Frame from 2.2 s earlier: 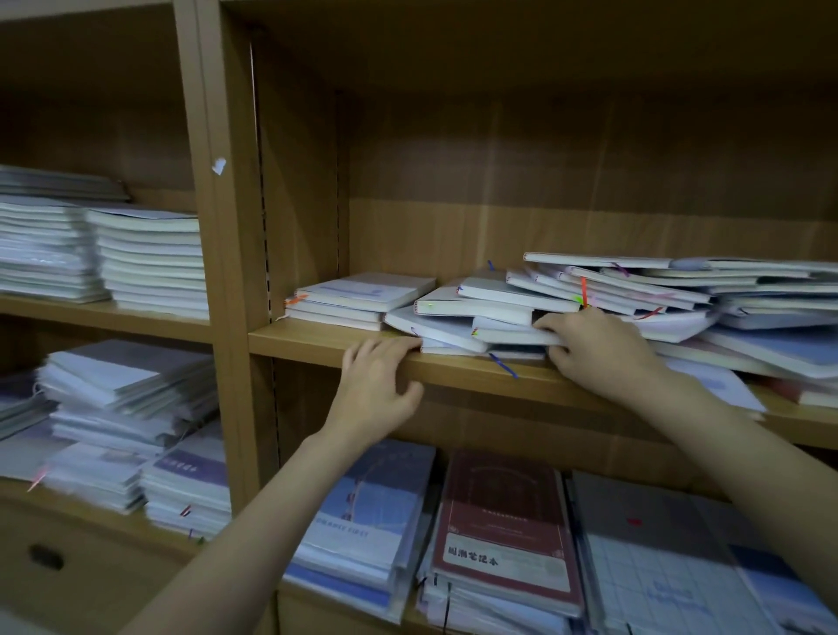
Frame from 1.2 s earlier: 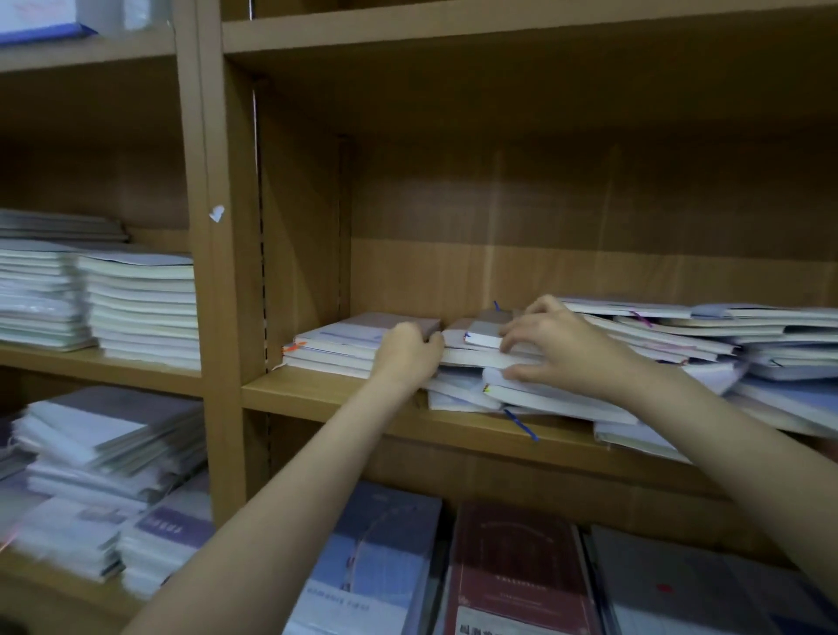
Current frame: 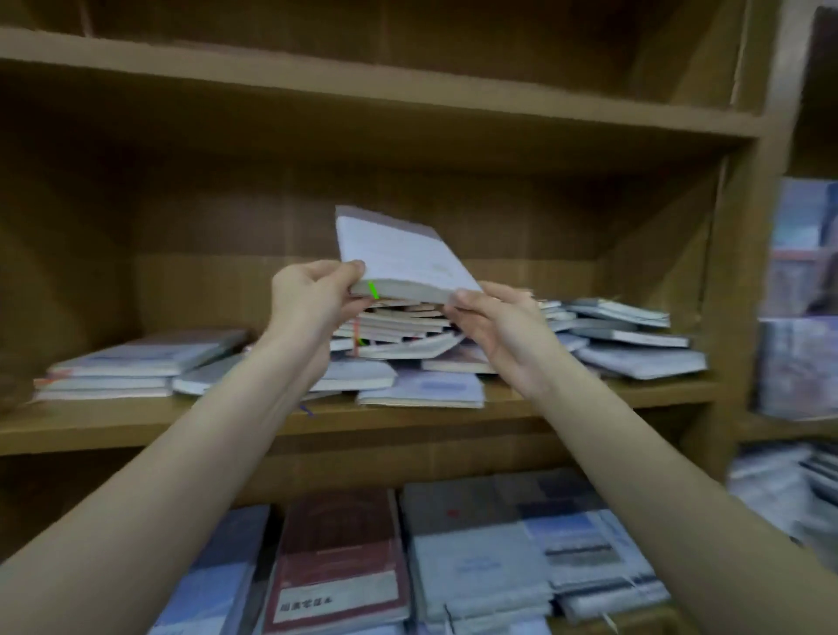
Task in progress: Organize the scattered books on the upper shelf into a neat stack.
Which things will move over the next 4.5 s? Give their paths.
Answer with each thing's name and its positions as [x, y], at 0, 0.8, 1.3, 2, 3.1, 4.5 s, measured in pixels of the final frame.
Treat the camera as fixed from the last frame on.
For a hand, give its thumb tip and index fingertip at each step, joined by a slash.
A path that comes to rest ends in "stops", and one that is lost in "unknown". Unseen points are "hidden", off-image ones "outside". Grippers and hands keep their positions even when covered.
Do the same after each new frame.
thick white notebook with green ribbon: [399, 259] [731, 288] [809, 313] [660, 353] [688, 369] hidden
thick pale blue notebook: [347, 374] [347, 374] [347, 374] [347, 374] [347, 374] [327, 370]
small stack of thick grey notebooks with yellow ribbon: [626, 334] [626, 334] [625, 333] [608, 308] [601, 308] [601, 308]
left hand: [361, 266]/[361, 272] [651, 362]/[635, 323] [636, 363]/[634, 347] [619, 323]/[614, 315] [497, 364]/[494, 341] [195, 400]/[196, 381]
right hand: [454, 289]/[456, 284] [788, 303]/[785, 281] outside [707, 372]/[707, 326] [561, 369]/[560, 353] [301, 391]/[320, 367]

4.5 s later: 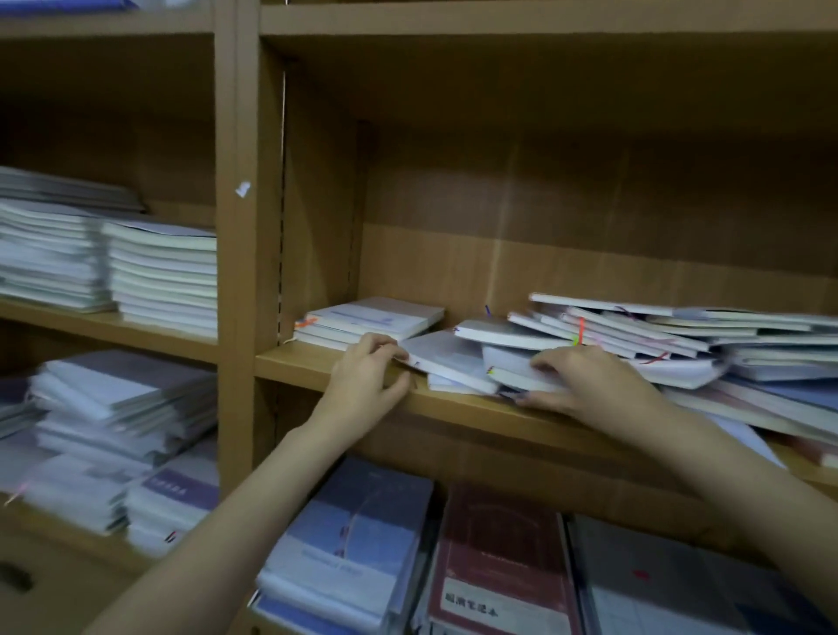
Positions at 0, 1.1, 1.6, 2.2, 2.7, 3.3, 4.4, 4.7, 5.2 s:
thick pale blue notebook: [524, 369] [471, 356] [488, 368] [535, 347] [432, 224] [359, 305] [344, 300] stops
grey notebook with purple ribbon: [448, 359] [443, 374] [480, 396] [483, 394] [483, 394] [483, 394] [486, 399] [482, 323] [359, 255]
left hand: [407, 372]/[407, 353] [429, 390]/[398, 332] [443, 404]/[423, 352] [419, 425]/[425, 371] [332, 375]/[336, 345] [334, 341]/[331, 308] [408, 399]/[430, 356] [424, 338]/[421, 288] [319, 271]/[299, 229]
right hand: [512, 390]/[530, 367] [512, 377]/[501, 355] [520, 378]/[510, 353] [598, 321]/[555, 282] [496, 214]/[475, 176] [383, 327]/[404, 321] [507, 444]/[489, 386] [546, 295]/[530, 279] [414, 238]/[397, 209]

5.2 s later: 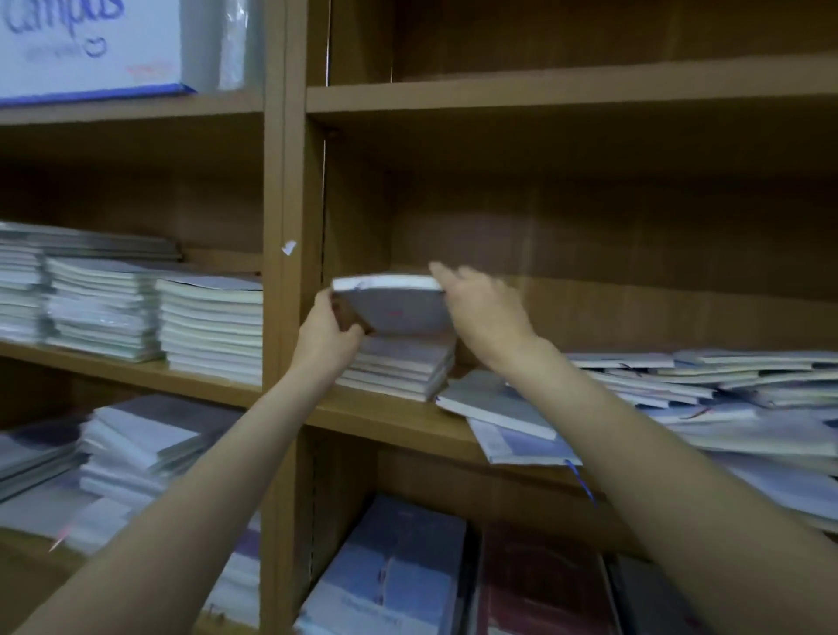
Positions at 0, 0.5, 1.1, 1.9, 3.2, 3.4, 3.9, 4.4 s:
grey notebook with purple ribbon: [393, 301] [394, 343] stops
grey-green notebook: [491, 401] [491, 401] [505, 400] [499, 385] [496, 268] [450, 261] [396, 336] [396, 336]
blue notebook with blue ribbon: [524, 443] [524, 443] [524, 443] [524, 443] [524, 443] [524, 443] [524, 443] [519, 463]
left hand: [360, 321]/[339, 281] [414, 378]/[410, 334] [454, 402]/[477, 380] [466, 390]/[461, 367] [402, 413]/[417, 390] [367, 410]/[376, 371] [367, 407]/[369, 366] [463, 497]/[471, 429]
right hand: [450, 287]/[432, 260] [499, 420]/[495, 392] [593, 397]/[598, 348] [533, 395]/[516, 378] [548, 238]/[546, 208] [496, 240]/[491, 216] [470, 367]/[456, 340] [587, 538]/[554, 465]

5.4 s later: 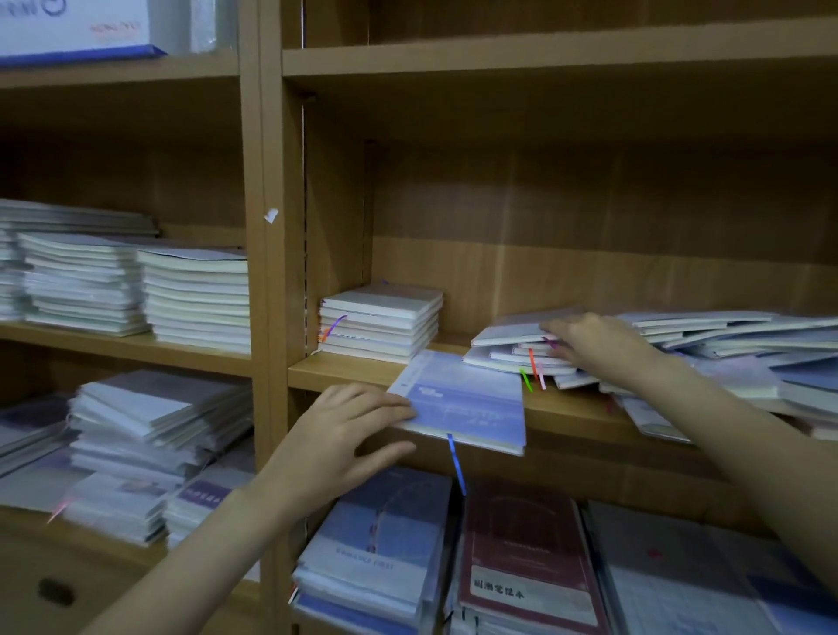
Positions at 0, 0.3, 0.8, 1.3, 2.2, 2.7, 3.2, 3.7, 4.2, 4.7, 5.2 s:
blue notebook with blue ribbon: [461, 401] [462, 401] [474, 383] stops
blue notebook with magenta ribbon: [526, 329] [527, 316] [470, 350] [463, 316] [432, 301] [470, 364] [451, 370] stops
bunch of notebooks with green and orange ribbons: [524, 357] [524, 357] [524, 357] [534, 349] [529, 318] [517, 309] [512, 349] [527, 349] [536, 350] [534, 354] [519, 349]
pair of thin lavender notebooks: [687, 319] [687, 319] [687, 319] [687, 319] [687, 319] [687, 319] [687, 319] [605, 326] [611, 325] [593, 326] [578, 300]
left hand: [413, 437]/[415, 414] [444, 437]/[432, 409] [447, 403]/[431, 332] [436, 326]/[422, 327] [413, 311]/[403, 315] [423, 400]/[416, 354] [427, 371]/[413, 340] [500, 372]/[504, 312] [513, 379]/[521, 320] [502, 378]/[493, 322] [443, 361]/[433, 313]
right hand: [544, 341]/[542, 322] [558, 310]/[552, 304] [520, 343]/[515, 321] [548, 368]/[549, 329] [539, 319]/[547, 299] [527, 307]/[537, 281] [511, 303]/[512, 302] [630, 360]/[625, 326] [655, 344]/[630, 314] [615, 355]/[604, 327] [610, 309]/[603, 305]

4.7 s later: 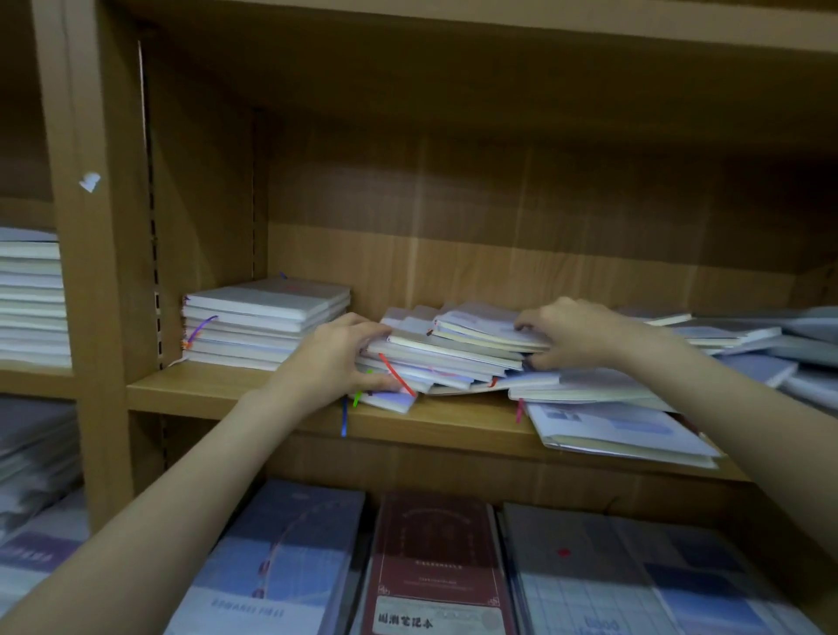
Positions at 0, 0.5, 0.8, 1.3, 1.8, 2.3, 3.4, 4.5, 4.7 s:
blue notebook with blue ribbon: [382, 399] [382, 399] [382, 399] [367, 404] [367, 389] [388, 390] stops
blue notebook with magenta ribbon: [355, 376] [355, 376] [355, 376] [376, 390] [375, 377] hidden hidden hidden hidden
bunch of notebooks with green and orange ribbons: [439, 357] [424, 352] [405, 360] [364, 360] [352, 358] [379, 352] stops
pair of thin lavender notebooks: [491, 327] [471, 298] [449, 327] [367, 325] [360, 327] [394, 315] stops
blue illustrated notebook: hidden hidden hidden [535, 342] [535, 342] [510, 350] [571, 287] [518, 196] [461, 253]
left hand: [402, 386]/[395, 322] [336, 369]/[326, 312] [341, 389]/[320, 329] [323, 397]/[314, 345] [308, 377]/[300, 346] [381, 374]/[402, 307] [479, 335]/[469, 284] [351, 262]/[366, 232] [327, 319]/[334, 282]
right hand: [522, 357]/[514, 327] [516, 308]/[509, 303] [466, 364]/[479, 314] [399, 389]/[413, 315] [395, 388]/[395, 316] [535, 374]/[523, 346] [635, 234]/[628, 224] [566, 223]/[575, 251] [518, 254]/[513, 272]

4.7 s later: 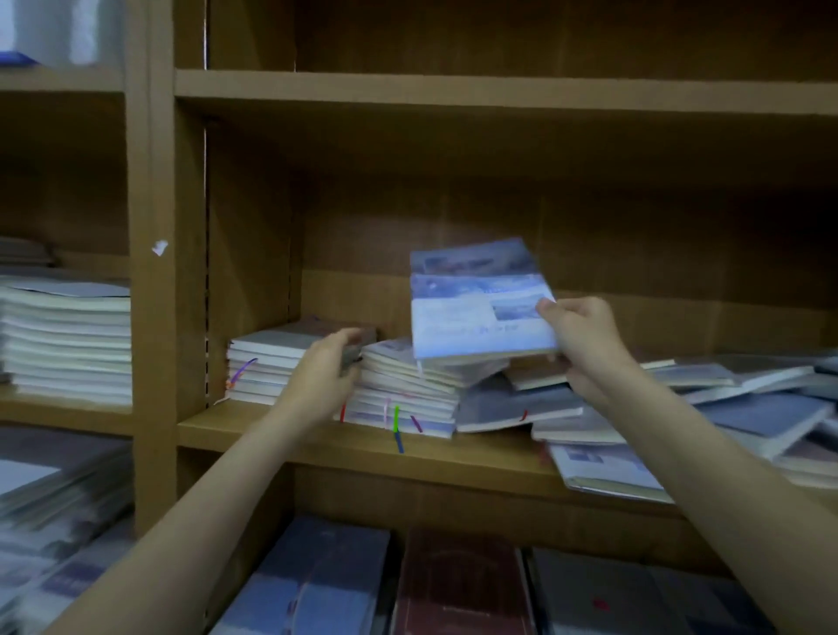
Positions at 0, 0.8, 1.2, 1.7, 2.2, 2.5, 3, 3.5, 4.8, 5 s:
bunch of notebooks with green and orange ribbons: [406, 397] [406, 397] [406, 402] [432, 395] stops
pair of thin lavender notebooks: [399, 357] [399, 357] [412, 377] [413, 370] [413, 370] hidden hidden hidden hidden hidden
blue illustrated notebook: [479, 301] [445, 352] [425, 354] stops
lavender notebook with red ribbon: [511, 406] [511, 406] [511, 406] [511, 406] [511, 406] [511, 406] [486, 401] [566, 325] [437, 340] [430, 338]
left hand: [356, 362]/[363, 327] [372, 385]/[371, 354] [377, 381]/[364, 357] [347, 371]/[323, 358] [353, 381]/[351, 365] [433, 419]/[446, 362] [431, 417]/[440, 353] [420, 416]/[431, 357] [367, 404]/[366, 367] [368, 406]/[368, 366]
right hand: [534, 300]/[530, 317] [451, 380]/[475, 348] [449, 399]/[459, 349] [465, 400]/[454, 355] [506, 397]/[507, 360] [529, 418]/[526, 394] [531, 400]/[519, 395] [642, 276]/[635, 266] [467, 368]/[478, 345] [457, 363]/[475, 344]

